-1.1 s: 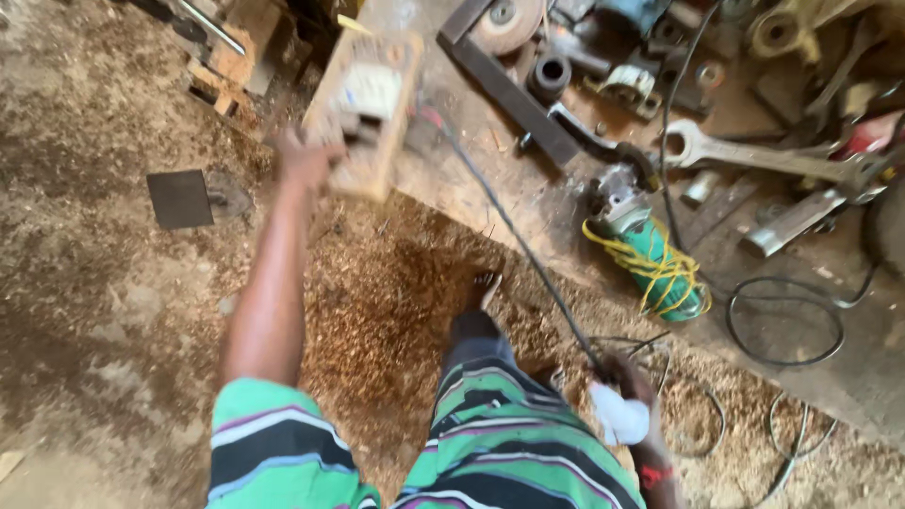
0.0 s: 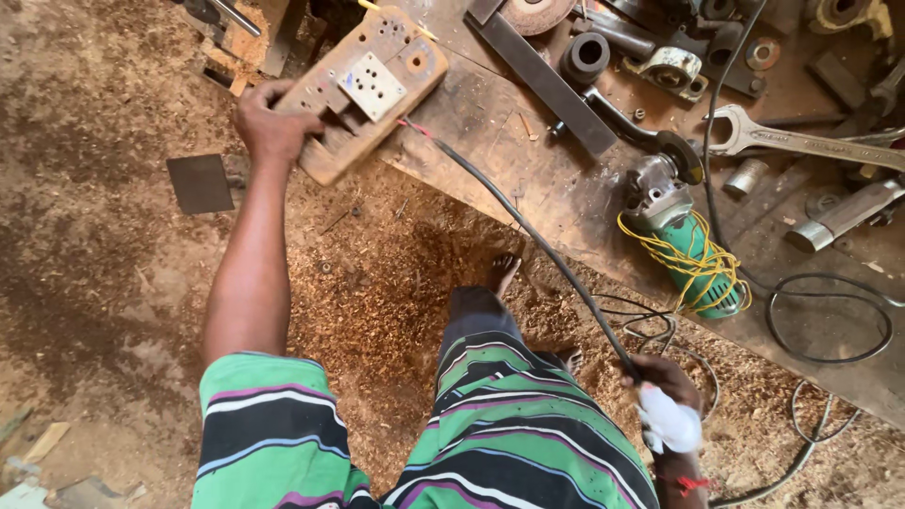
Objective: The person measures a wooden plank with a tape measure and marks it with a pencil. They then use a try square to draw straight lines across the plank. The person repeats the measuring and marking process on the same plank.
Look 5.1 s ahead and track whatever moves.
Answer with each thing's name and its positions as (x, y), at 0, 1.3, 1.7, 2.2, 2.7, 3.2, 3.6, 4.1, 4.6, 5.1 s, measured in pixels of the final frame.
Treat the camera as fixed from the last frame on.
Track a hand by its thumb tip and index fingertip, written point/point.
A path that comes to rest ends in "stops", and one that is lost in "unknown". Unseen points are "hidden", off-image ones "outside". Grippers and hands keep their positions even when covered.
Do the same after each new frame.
wooden extension socket board: (362, 93) hidden outside outside outside outside outside outside hidden hidden
black power cable: (573, 280) (490, 249) (754, 441) stops
right hand: (646, 383)/(639, 355) (512, 345)/(508, 295) (568, 380)/(571, 346) (629, 478)/(635, 461) outside outside outside outside outside outside

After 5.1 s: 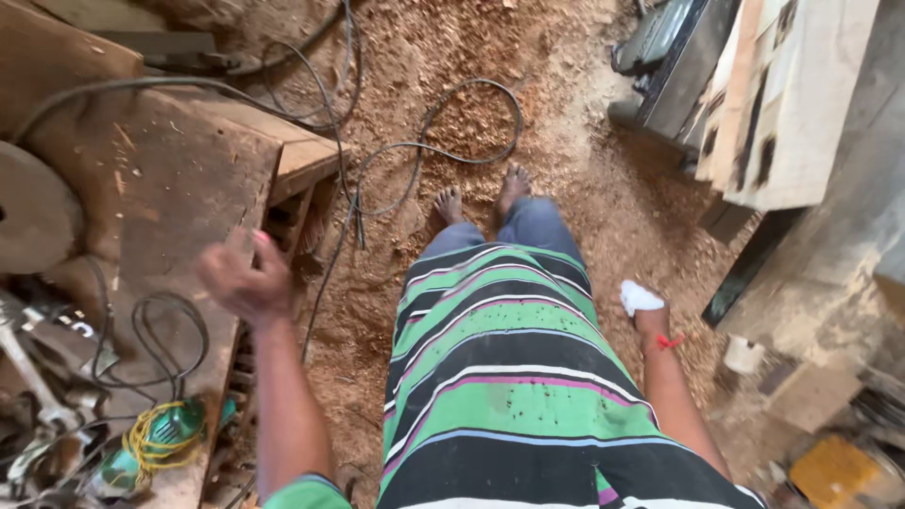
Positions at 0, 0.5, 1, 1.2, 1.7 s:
left hand: (257, 236)/(246, 231) (232, 206)/(218, 205) stops
right hand: (622, 275)/(616, 276) (568, 282)/(567, 286) (561, 230)/(558, 224) (566, 228)/(566, 222) (555, 259)/(555, 254)

